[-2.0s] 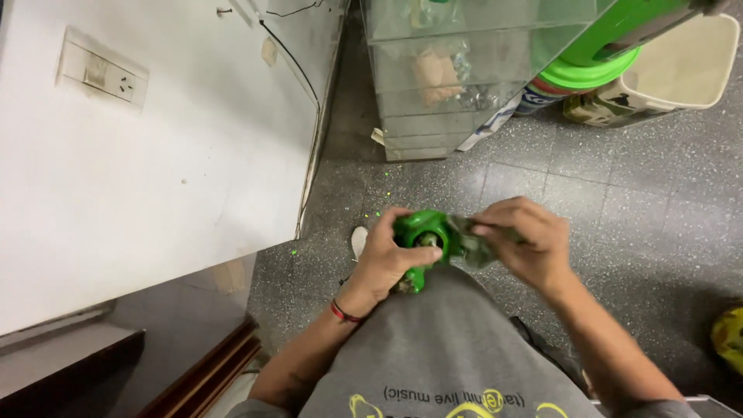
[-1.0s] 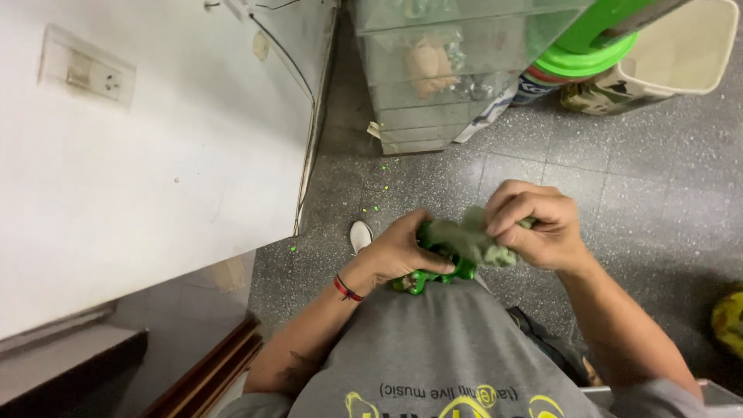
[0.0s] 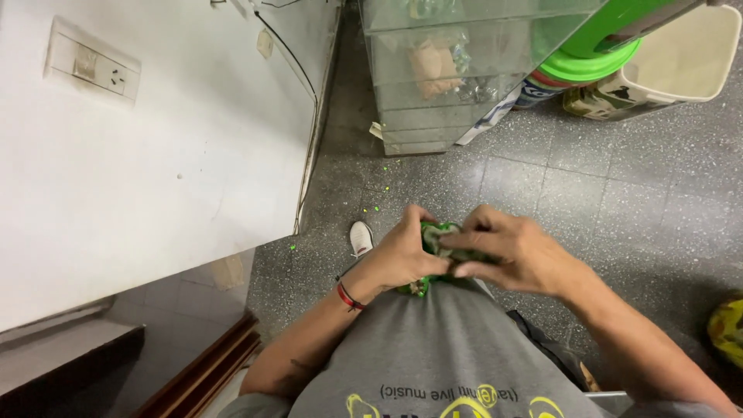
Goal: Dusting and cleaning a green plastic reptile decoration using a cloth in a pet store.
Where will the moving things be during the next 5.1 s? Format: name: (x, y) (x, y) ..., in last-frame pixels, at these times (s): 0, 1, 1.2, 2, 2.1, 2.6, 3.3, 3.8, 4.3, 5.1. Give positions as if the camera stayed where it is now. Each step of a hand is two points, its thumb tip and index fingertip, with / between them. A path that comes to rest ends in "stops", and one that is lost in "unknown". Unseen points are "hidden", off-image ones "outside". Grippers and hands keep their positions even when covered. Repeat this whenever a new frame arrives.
green plastic reptile figurine: (431, 248) (443, 250) (443, 247) (442, 247) (440, 244) (435, 239) (428, 236) (436, 247) (449, 252) (435, 243)
pale green cloth: (448, 240) (483, 269) (487, 259) (485, 247) (477, 248) (480, 246) (459, 245) (479, 258) (484, 222) (482, 243)
left hand: (458, 272)/(430, 224) (448, 268)/(427, 224) (451, 268)/(426, 226) (457, 267)/(428, 226) (456, 265)/(425, 224) (445, 261)/(424, 220) (435, 255)/(419, 223) (447, 268)/(423, 225) (459, 275)/(438, 230) (452, 260)/(430, 219)
right hand: (455, 268)/(442, 248) (471, 237)/(463, 244) (477, 240)/(472, 238) (458, 237)/(461, 231) (456, 237)/(458, 229) (452, 240)/(452, 234) (437, 248)/(447, 246) (457, 235)/(469, 227) (462, 229)/(475, 214) (450, 237)/(461, 234)

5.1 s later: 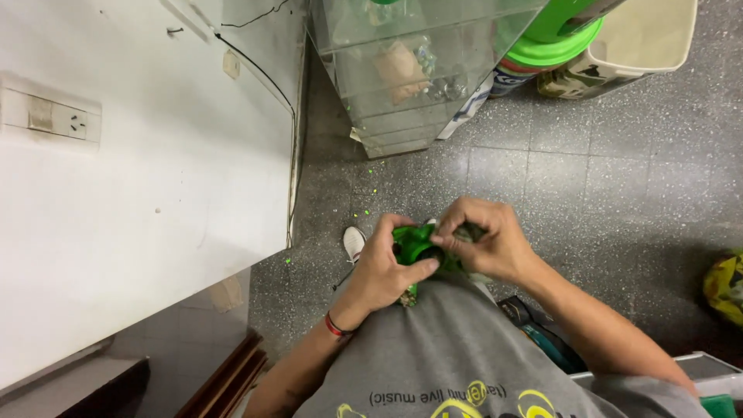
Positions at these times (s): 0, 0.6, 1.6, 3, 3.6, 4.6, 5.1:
green plastic reptile figurine: (417, 250) (386, 246) (352, 211) (387, 239) (379, 229) (366, 226) (375, 219)
pale green cloth: (462, 246) (396, 223) (434, 211) (428, 207) (425, 226) (429, 218) (427, 214)
left hand: (435, 266)/(410, 226) (386, 214)/(378, 207) (323, 200)/(339, 181) (389, 224)/(372, 210) (372, 224)/(362, 206) (372, 239)/(348, 213) (376, 229)/(358, 201)
right hand: (430, 243)/(440, 239) (399, 240)/(394, 207) (449, 249)/(434, 228) (443, 237)/(424, 228) (428, 244)/(436, 254) (444, 223)/(440, 247) (400, 261)/(404, 249)

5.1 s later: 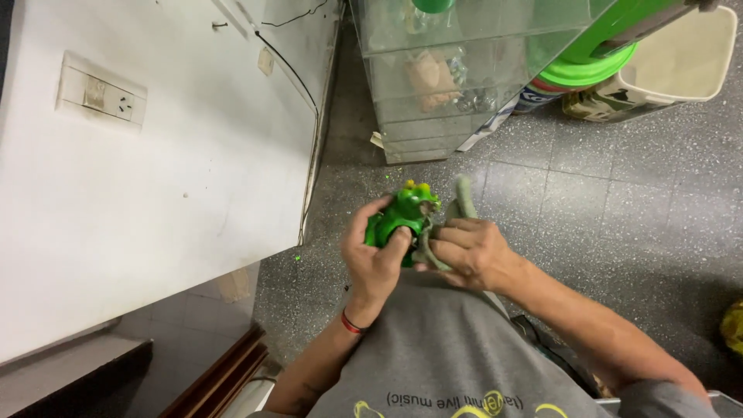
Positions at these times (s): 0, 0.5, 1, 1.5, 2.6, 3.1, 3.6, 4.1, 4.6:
green plastic reptile figurine: (402, 221) (408, 231) (407, 256) (415, 241) (414, 282) (411, 301) (441, 344) (395, 277) (368, 234)
pale green cloth: (453, 221) (442, 254) (440, 223) (456, 218) (479, 294) (448, 279) (397, 302) (436, 304) (428, 235)
left hand: (402, 230)/(387, 201) (405, 239)/(392, 205) (424, 255)/(404, 227) (426, 254)/(397, 230) (422, 308)/(421, 281) (416, 315)/(412, 272) (538, 262)/(525, 240) (417, 295)/(410, 274) (391, 248)/(359, 240)
right hand: (422, 264)/(427, 253) (438, 271)/(443, 270) (442, 248)/(445, 223) (462, 215)/(469, 242) (493, 320)/(503, 335) (490, 309)/(510, 316) (442, 338)/(415, 331) (486, 365)/(452, 350) (484, 261)/(450, 261)

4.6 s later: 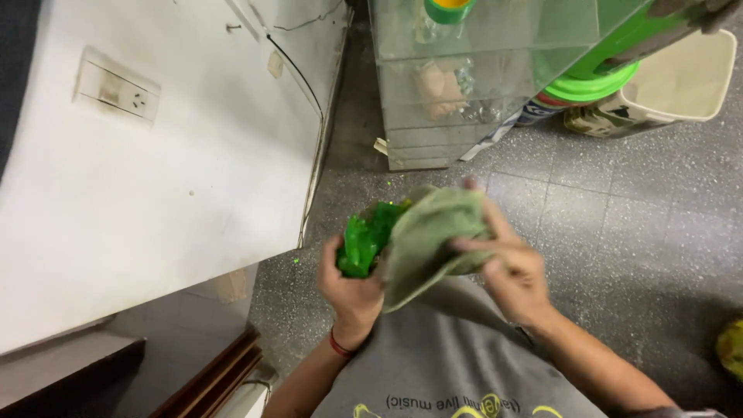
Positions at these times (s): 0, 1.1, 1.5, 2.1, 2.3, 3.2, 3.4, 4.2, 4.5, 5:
green plastic reptile figurine: (370, 236) (438, 235) (479, 323) (411, 246) (436, 251) (426, 193) (381, 211) (424, 229) (437, 245) (428, 231)
pale green cloth: (432, 238) (500, 224) (470, 294) (431, 193) (460, 207) (404, 227) (420, 217) (408, 185) (480, 249) (469, 233)
left hand: (393, 250)/(361, 241) (446, 255)/(408, 225) (457, 267)/(449, 245) (400, 205)/(417, 215) (425, 220)/(436, 225) (397, 219)/(400, 202) (380, 207)/(377, 199) (441, 238)/(393, 216) (444, 257)/(434, 225) (440, 246)/(399, 222)
right hand: (487, 265)/(453, 264) (536, 232)/(468, 216) (473, 300)/(433, 319) (428, 269)/(424, 234) (474, 248)/(468, 202) (415, 252)/(422, 237) (424, 232)/(427, 210) (438, 219)/(421, 222) (468, 269)/(434, 184) (439, 221)/(431, 232)

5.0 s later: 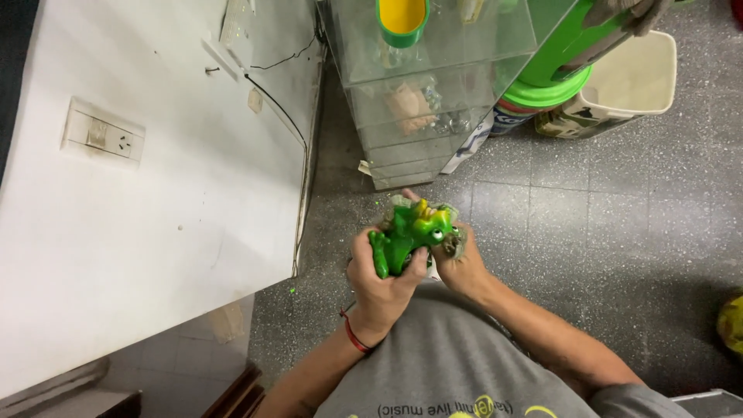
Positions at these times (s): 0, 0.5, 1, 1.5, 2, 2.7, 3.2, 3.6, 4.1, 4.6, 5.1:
green plastic reptile figurine: (410, 236) (405, 228) (404, 259) (377, 250) (346, 243) (380, 243) (383, 244) (385, 249) (388, 255) (390, 260) (359, 242)
pale green cloth: (448, 232) (439, 263) (469, 199) (480, 185) (397, 256) (423, 249) (483, 242) (401, 275) (392, 266) (398, 213) (401, 220)
left hand: (423, 248)/(381, 230) (419, 242)/(394, 220) (421, 280)/(393, 232) (361, 248)/(377, 220) (321, 238)/(343, 221) (359, 246)/(385, 225) (382, 248)/(383, 217) (407, 266)/(407, 254) (394, 233)/(381, 221) (406, 237)/(379, 220) (405, 238)/(375, 217)
right hand: (418, 223)/(414, 237) (439, 273)/(432, 241) (482, 161)/(475, 160) (539, 149)/(504, 134) (424, 329)/(397, 271) (408, 284)/(416, 233) (467, 312)/(448, 257) (441, 309)/(407, 265) (413, 265)/(407, 248) (425, 224)/(441, 174) (417, 255)/(418, 242)

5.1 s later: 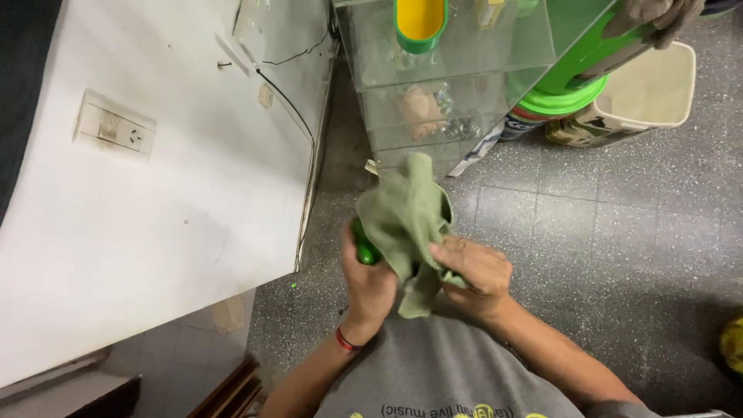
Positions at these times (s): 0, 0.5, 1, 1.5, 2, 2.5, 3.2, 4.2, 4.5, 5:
green plastic reptile figurine: (367, 246) (392, 226) (391, 217) (410, 217) (422, 249) (404, 256) (392, 261) (409, 270) (378, 254) (366, 244)
pale green cloth: (410, 226) (423, 172) (412, 172) (424, 166) (458, 170) (419, 234) (408, 250) (431, 249) (402, 243) (404, 265)
left hand: (414, 245)/(383, 222) (426, 240)/(396, 217) (408, 226)/(384, 218) (420, 226)/(405, 224) (423, 247)/(422, 229) (408, 233)/(399, 217) (410, 225)/(398, 212) (421, 257)/(404, 230) (391, 230)/(366, 209) (391, 244)/(378, 218)
right hand: (424, 262)/(426, 250) (448, 238)/(442, 182) (443, 217)/(428, 160) (468, 202)/(437, 151) (491, 217)/(444, 176) (424, 280)/(429, 253) (428, 296)/(388, 209) (428, 244)/(415, 220) (419, 265)/(402, 233) (417, 269)/(409, 246)

